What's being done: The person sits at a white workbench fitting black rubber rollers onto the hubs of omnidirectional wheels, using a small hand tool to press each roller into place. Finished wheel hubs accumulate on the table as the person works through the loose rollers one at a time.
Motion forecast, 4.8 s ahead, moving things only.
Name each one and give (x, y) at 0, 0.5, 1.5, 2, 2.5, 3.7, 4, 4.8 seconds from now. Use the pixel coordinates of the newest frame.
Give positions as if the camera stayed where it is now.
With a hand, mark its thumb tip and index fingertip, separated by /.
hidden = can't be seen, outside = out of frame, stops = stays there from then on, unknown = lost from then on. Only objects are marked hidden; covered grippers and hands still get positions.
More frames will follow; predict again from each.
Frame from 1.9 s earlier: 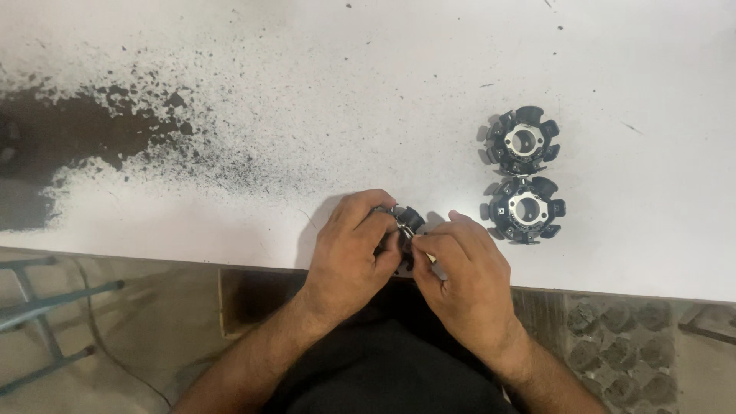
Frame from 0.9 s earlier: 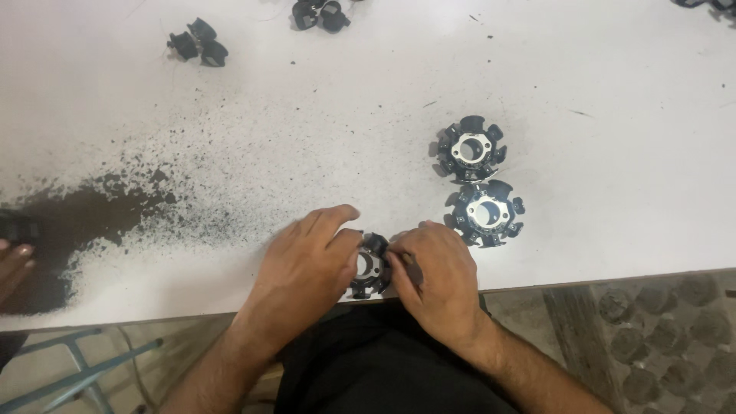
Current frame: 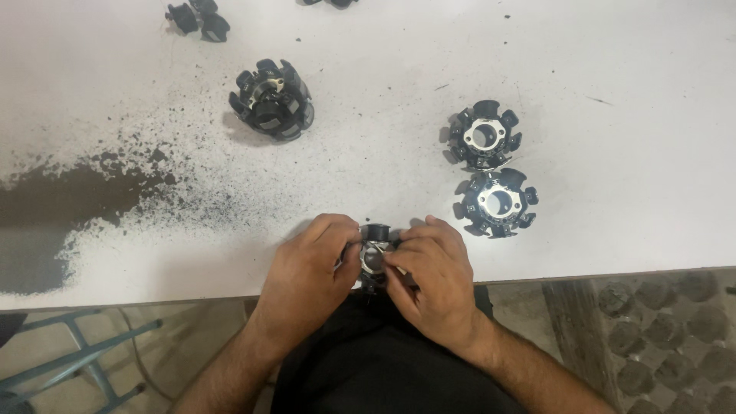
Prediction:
black wheel hub with metal center: (374, 258) (374, 259) (548, 170) stops
black wheel hub with metal center: (267, 94) (267, 94) (273, 130) (273, 146) (402, 247) (399, 246) (399, 244) (403, 241)
small hand blade tool: (391, 261) (386, 260) (454, 208) (386, 292) (438, 238) (432, 262) stops
left hand: (357, 247)/(353, 237) (351, 261)/(345, 251) (277, 175)/(275, 83) (290, 190)/(276, 79) (416, 275)/(395, 239) (399, 249)/(395, 236) (405, 255)/(401, 244) (400, 244)/(397, 234)
right hand: (386, 267)/(388, 256) (380, 268)/(383, 259) (449, 222)/(456, 209) (381, 298)/(384, 288) (434, 241)/(442, 230) (419, 259)/(427, 246) stops

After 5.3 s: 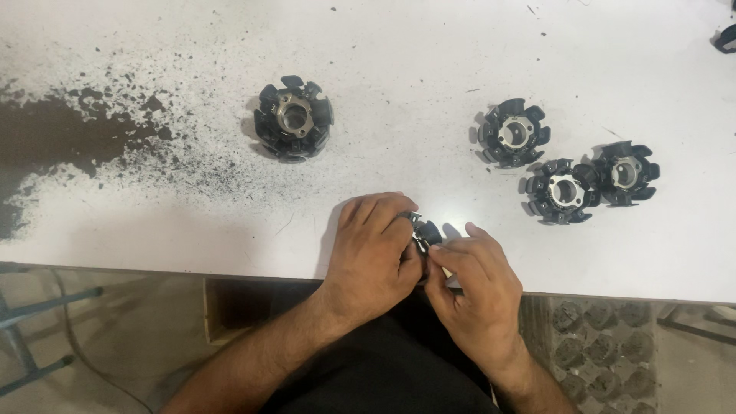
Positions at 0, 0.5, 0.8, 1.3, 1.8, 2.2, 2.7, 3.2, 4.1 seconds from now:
black wheel hub with metal center: (413, 243) (410, 249) (408, 250) (411, 251) (412, 249) (415, 250) (412, 250) (412, 250) (499, 198)
black wheel hub with metal center: (293, 116) (293, 116) (293, 116) (293, 116) (293, 116) (293, 116) (293, 116) (293, 116) (385, 234)
small hand blade tool: (437, 263) (449, 270) (446, 256) (454, 252) (451, 255) (440, 265) (434, 262) (433, 255) (471, 251)
left hand: (409, 242)/(407, 237) (406, 240)/(396, 234) (407, 245)/(405, 220) (406, 238)/(412, 223) (403, 235)/(408, 221) (403, 238)/(403, 224) (399, 247)/(398, 233) (401, 250)/(402, 236) (411, 264)/(387, 174)
right hand: (429, 257)/(437, 252) (440, 264)/(449, 257) (436, 252)/(446, 245) (439, 251)/(452, 242) (436, 254)/(450, 244) (423, 260)/(436, 249) (420, 259)/(435, 252) (424, 257)/(434, 251) (471, 264)/(489, 257)

